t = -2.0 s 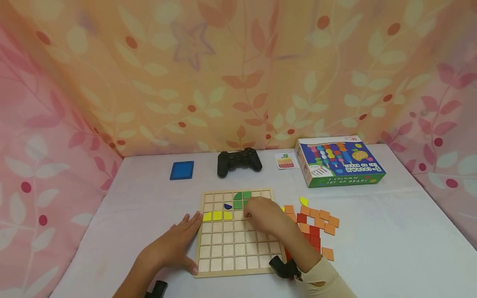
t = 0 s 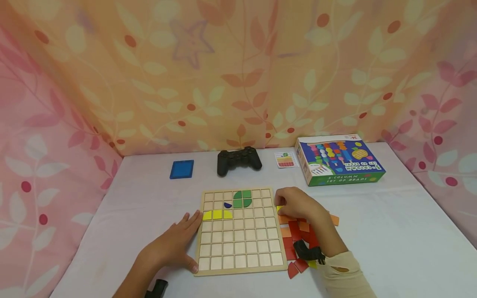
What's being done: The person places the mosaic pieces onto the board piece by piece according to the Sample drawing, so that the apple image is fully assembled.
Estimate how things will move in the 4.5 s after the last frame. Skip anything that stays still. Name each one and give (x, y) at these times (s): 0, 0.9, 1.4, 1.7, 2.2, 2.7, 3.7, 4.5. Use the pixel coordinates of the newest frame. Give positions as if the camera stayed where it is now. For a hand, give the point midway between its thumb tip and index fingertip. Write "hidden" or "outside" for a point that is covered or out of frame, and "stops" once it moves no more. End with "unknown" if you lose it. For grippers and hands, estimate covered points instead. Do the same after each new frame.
yellow quarter-circle tile: (279, 209) (251, 207) (236, 214) stops
yellow square tile: (313, 264) (313, 264) (313, 264) (313, 264) (313, 264) (313, 264) (312, 262) (295, 236)
right hand: (276, 211) (249, 207) (236, 214) (235, 216) (267, 208) (309, 239) (309, 271) (290, 242)

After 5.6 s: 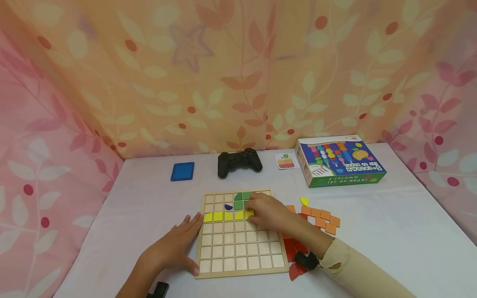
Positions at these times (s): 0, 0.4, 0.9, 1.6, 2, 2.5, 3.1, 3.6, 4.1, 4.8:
yellow quarter-circle tile: (304, 202) (304, 202) (304, 202) (310, 199) (311, 197) (290, 200) (260, 213) stops
right hand: (247, 217) (245, 217) (259, 212) (308, 205) (308, 203) (287, 205) (259, 219) (254, 218) (248, 218) (287, 207)

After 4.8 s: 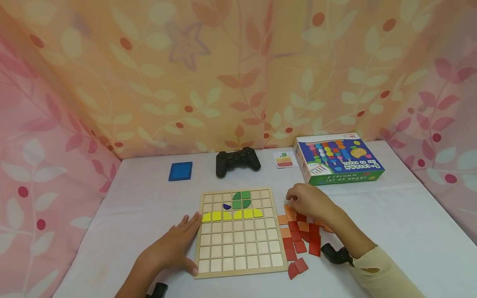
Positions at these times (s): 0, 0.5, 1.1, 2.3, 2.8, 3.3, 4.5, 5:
orange square tile: (288, 208) (289, 208) (256, 204) (204, 227) stops
orange square tile: (282, 219) (282, 219) (282, 219) (282, 219) (282, 219) (282, 219) (277, 214) (257, 214)
right hand: (285, 206) (288, 211) (255, 206) (202, 228) (217, 230) (276, 221) (271, 217) (250, 218)

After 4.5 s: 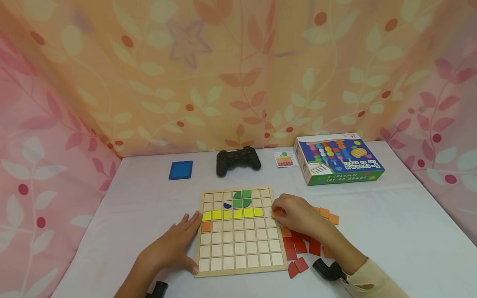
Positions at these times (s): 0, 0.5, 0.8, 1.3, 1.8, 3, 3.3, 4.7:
orange square tile: (277, 214) (257, 213) (241, 216) (218, 225) stops
orange square tile: (292, 217) (292, 217) (292, 217) (292, 217) (292, 217) (293, 217) (292, 216) (237, 220)
right hand: (272, 216) (250, 217) (235, 222) (216, 229) (214, 229) (286, 222) (290, 219) (236, 225)

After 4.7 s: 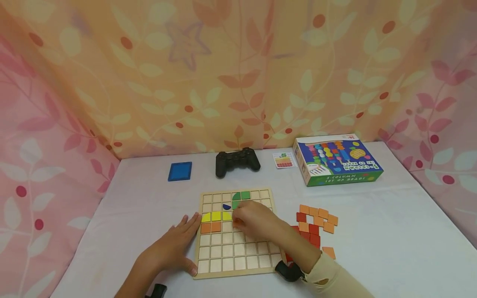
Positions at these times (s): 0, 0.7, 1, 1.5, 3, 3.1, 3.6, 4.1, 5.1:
orange square tile: (236, 221) (225, 226) stops
orange square tile: (285, 232) (285, 232) (285, 232) (285, 232) (282, 213) (280, 212) (258, 217) (237, 225) (238, 225)
bunch of red tiles: (307, 237) (307, 237) (307, 237) (301, 239) (299, 231) stops
right hand: (235, 226) (230, 235) (262, 252) (291, 270) (278, 215) (277, 214) (255, 217) (236, 227) (294, 219)

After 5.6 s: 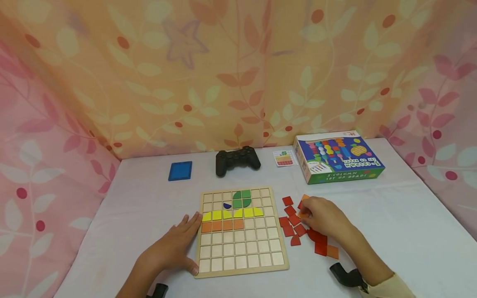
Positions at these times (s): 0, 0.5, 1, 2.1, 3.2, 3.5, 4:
orange square tile: (302, 215) (299, 213) (268, 218) (249, 223) stops
orange square tile: (306, 197) (306, 197) (306, 197) (306, 197) (306, 196) (298, 200) (266, 221)
right hand: (301, 220) (295, 217) (265, 221) (261, 217) (302, 200) (293, 204) (263, 224)

